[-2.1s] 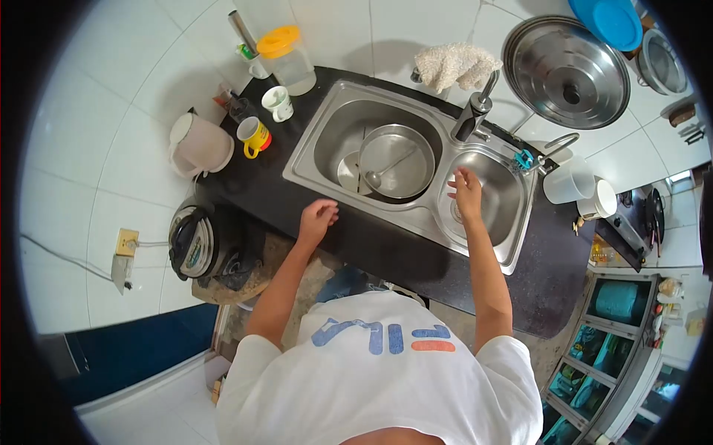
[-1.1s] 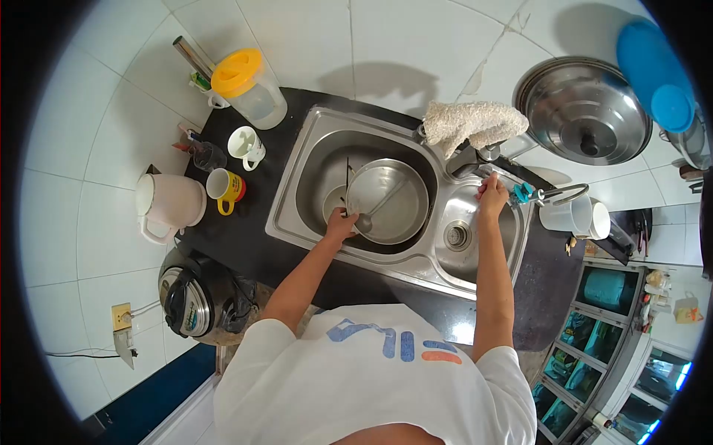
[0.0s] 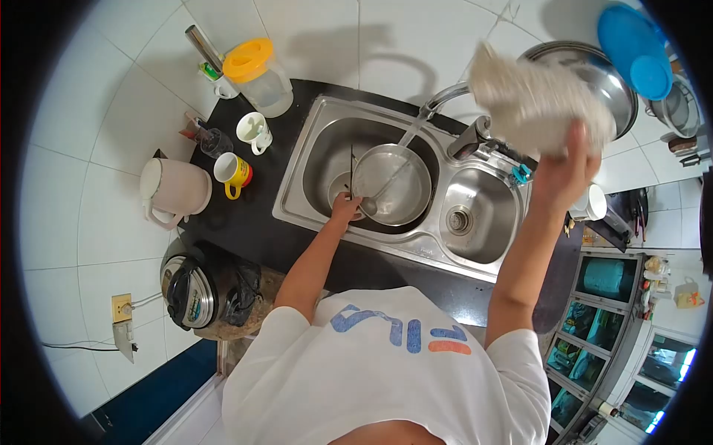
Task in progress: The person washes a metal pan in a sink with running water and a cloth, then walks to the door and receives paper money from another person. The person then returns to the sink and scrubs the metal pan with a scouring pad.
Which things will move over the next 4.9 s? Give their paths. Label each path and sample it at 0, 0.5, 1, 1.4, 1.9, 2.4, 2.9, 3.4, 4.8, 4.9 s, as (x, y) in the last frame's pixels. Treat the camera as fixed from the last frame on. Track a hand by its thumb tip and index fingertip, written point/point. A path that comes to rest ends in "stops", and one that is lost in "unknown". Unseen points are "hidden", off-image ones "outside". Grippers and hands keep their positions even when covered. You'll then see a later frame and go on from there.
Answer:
round metal pan: (391, 185) (392, 183) (385, 169) (369, 174) (368, 166) (386, 154) (396, 142) (391, 135) (364, 174) (357, 174)
cream knitted dishcloth: (539, 103) (474, 245) (473, 240) (470, 243) (469, 247) (467, 250) (464, 252) (461, 251) (394, 206) (405, 204)
metal ladle: (382, 189) (383, 189) (376, 182) (359, 185) (361, 172) (381, 153) hidden hidden (414, 160) (420, 173)
left hand: (360, 196)/(352, 194) (365, 193)/(363, 195) (358, 187)/(356, 185) (340, 186)/(335, 182) (348, 177)/(334, 169) (374, 162)/(352, 152) (386, 168)/(359, 146) (385, 165)/(356, 145) (360, 192)/(340, 191) (346, 190)/(325, 190)
right hand: (577, 129)/(577, 108) (496, 236)/(493, 223) (494, 232)/(493, 218) (492, 236)/(489, 224) (489, 237)/(488, 227) unknown

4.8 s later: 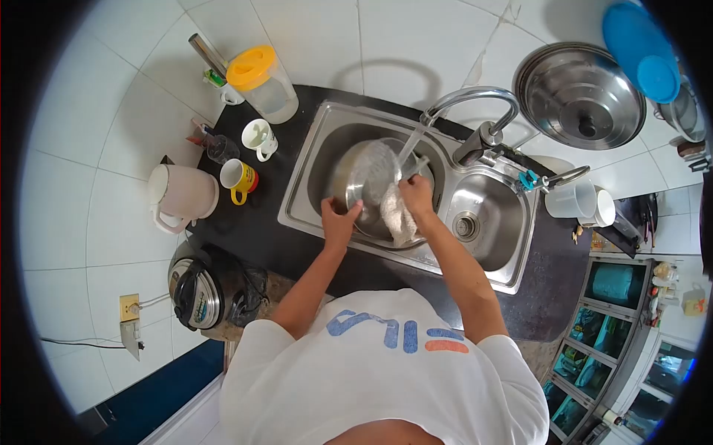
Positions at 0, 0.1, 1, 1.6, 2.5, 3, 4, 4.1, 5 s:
round metal pan: (367, 181) (360, 181) (400, 185) (414, 189) (403, 194) (391, 186) (401, 188) stops
cream knitted dishcloth: (398, 214) (409, 211) (408, 174) (397, 165) (398, 153) (406, 163) (379, 160) (382, 162) (409, 171)
metal ladle: (418, 167) (424, 180) hidden hidden hidden hidden hidden hidden hidden
left hand: (362, 200)/(342, 198) (349, 198)/(328, 197) (375, 198)/(363, 197) (378, 197)/(365, 185) (373, 190)/(364, 170) (362, 185)/(349, 169) (358, 181)/(361, 179) (361, 179)/(363, 176) (378, 191)/(359, 174)
right hand: (401, 179)/(406, 183) (418, 180)/(420, 185) (404, 183)/(414, 163) (377, 180)/(383, 159) (393, 170)/(390, 164) (410, 184)/(407, 176) (385, 155)/(387, 148) (374, 168)/(376, 157) (410, 169)/(415, 158)

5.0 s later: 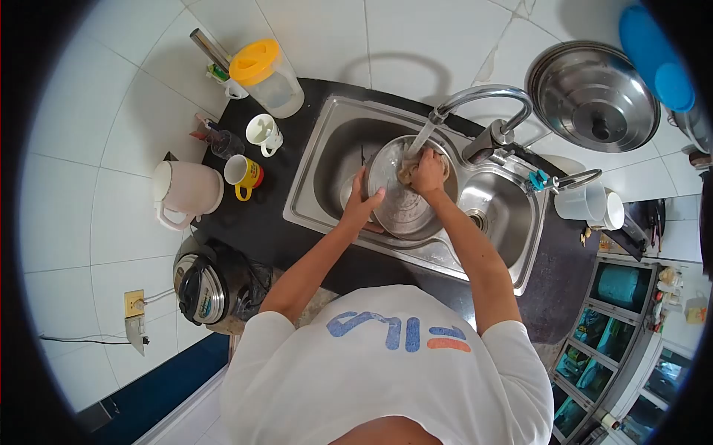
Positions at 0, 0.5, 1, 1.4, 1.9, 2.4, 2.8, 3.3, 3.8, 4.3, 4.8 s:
round metal pan: (409, 188) (406, 185) (386, 163) (387, 150) (384, 171) (397, 174) (402, 179) (412, 180) (406, 176) (414, 179) (416, 189)
cream knitted dishcloth: (417, 168) (383, 177) (424, 191) (457, 219) (446, 245) stops
steel wool scouring pad: hidden hidden hidden hidden hidden (523, 188) (480, 195) (408, 181) (390, 187) (379, 185) (404, 165)
left hand: (385, 190)/(366, 171) (373, 187)/(355, 168) (379, 176)/(347, 141) (383, 188)/(359, 144) (356, 182)/(339, 169) (366, 189)/(354, 177) (373, 193)/(352, 178) (381, 198)/(361, 174) (378, 195)/(357, 175) (379, 200)/(364, 178) (383, 203)/(367, 178)
right hand: (418, 166)/(423, 155) (381, 206)/(375, 193) (423, 190)/(426, 179) (458, 214)/(462, 203) (455, 226)/(466, 213) (521, 188)/(524, 190) (477, 198)/(481, 191) (404, 188)/(406, 171) (397, 201)/(391, 179) (396, 189)/(382, 171) (404, 186)/(405, 159)

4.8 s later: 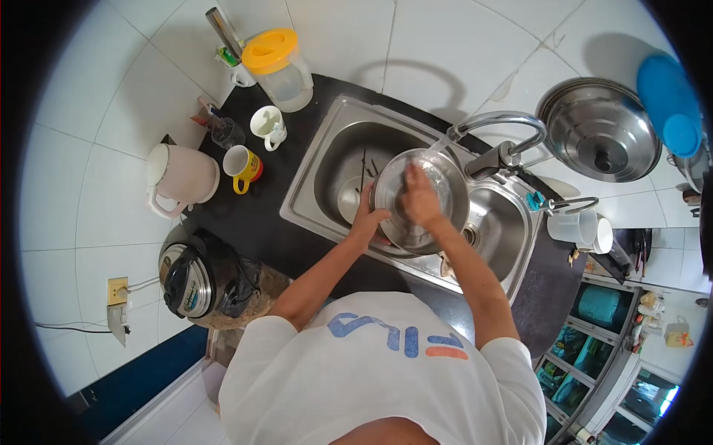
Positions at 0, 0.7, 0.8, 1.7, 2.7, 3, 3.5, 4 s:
round metal pan: (421, 200) (421, 206) (421, 208) (421, 206) (417, 197) (407, 178) (418, 182) (403, 180)
steel wool scouring pad: (410, 175) (412, 182) (399, 180) (391, 183) (404, 187) (407, 188) (373, 181) (411, 211)
left hand: (388, 212)/(372, 184) (383, 213)/(374, 187) (384, 214)/(375, 188) (380, 210)/(378, 187) (386, 193)/(374, 179) (374, 186)/(356, 162) (375, 186)/(367, 171) (371, 181)/(354, 171)
right hand: (407, 195)/(411, 169) (415, 199)/(413, 174) (402, 209)/(397, 183) (402, 200)/(391, 183) (385, 219)/(381, 213) (412, 211)/(416, 205) (374, 180)/(376, 178) (438, 196)/(440, 197)

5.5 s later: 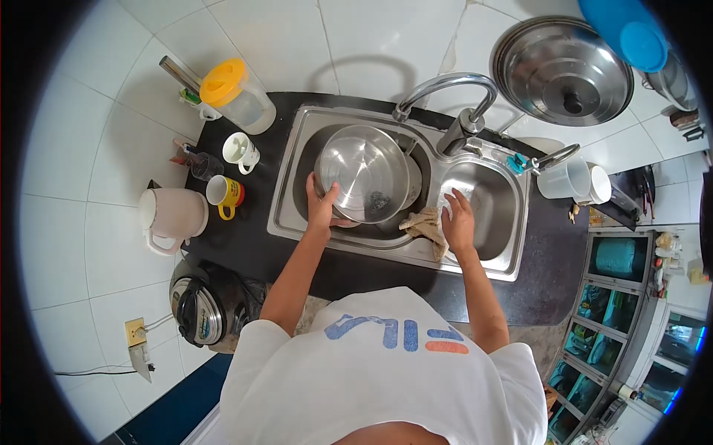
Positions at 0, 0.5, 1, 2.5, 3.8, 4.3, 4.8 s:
round metal pan: (362, 175) (357, 176) (359, 178) (349, 178) (340, 179) (347, 164) (372, 179)
steel wool scouring pad: (378, 201) (376, 203) (376, 201) (445, 193) (466, 211) stops
left hand: (338, 182)/(316, 174) (339, 184)/(311, 173) (343, 187)/(314, 173) (332, 190)/(302, 180) (336, 192)/(301, 172) (348, 197)/(314, 165) (344, 192)/(339, 195)
right hand: (447, 209)/(448, 197) (390, 210)/(390, 200) (383, 210)/(377, 200) (449, 197)/(451, 196) (473, 212)/(475, 213) stops

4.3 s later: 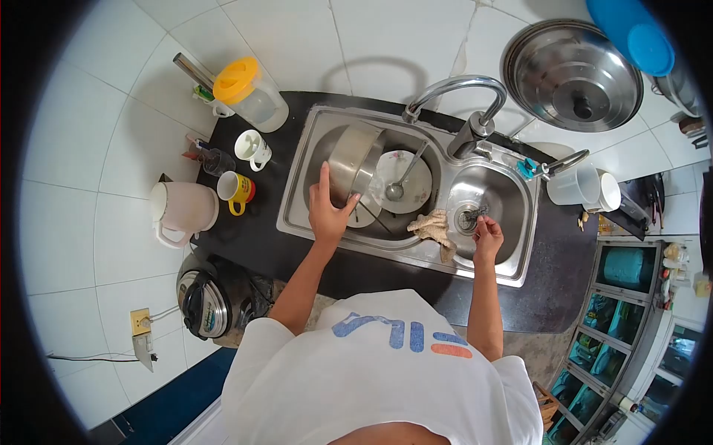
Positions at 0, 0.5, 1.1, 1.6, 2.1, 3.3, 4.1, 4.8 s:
round metal pan: (355, 164) (381, 179) (386, 191) (389, 199) (436, 310) hidden hidden hidden
steel wool scouring pad: (476, 215) (476, 216) (466, 225) (436, 231) hidden hidden hidden hidden
left hand: (357, 197)/(324, 163) (354, 192)/(349, 194) (364, 198)/(363, 200) (364, 212)/(351, 201) (459, 355)/(467, 347) outside outside outside
right hand: (480, 217)/(482, 218) (480, 219)/(482, 220) (458, 226)/(464, 222) (445, 244)/(457, 230) (490, 414)/(492, 408) outside outside outside

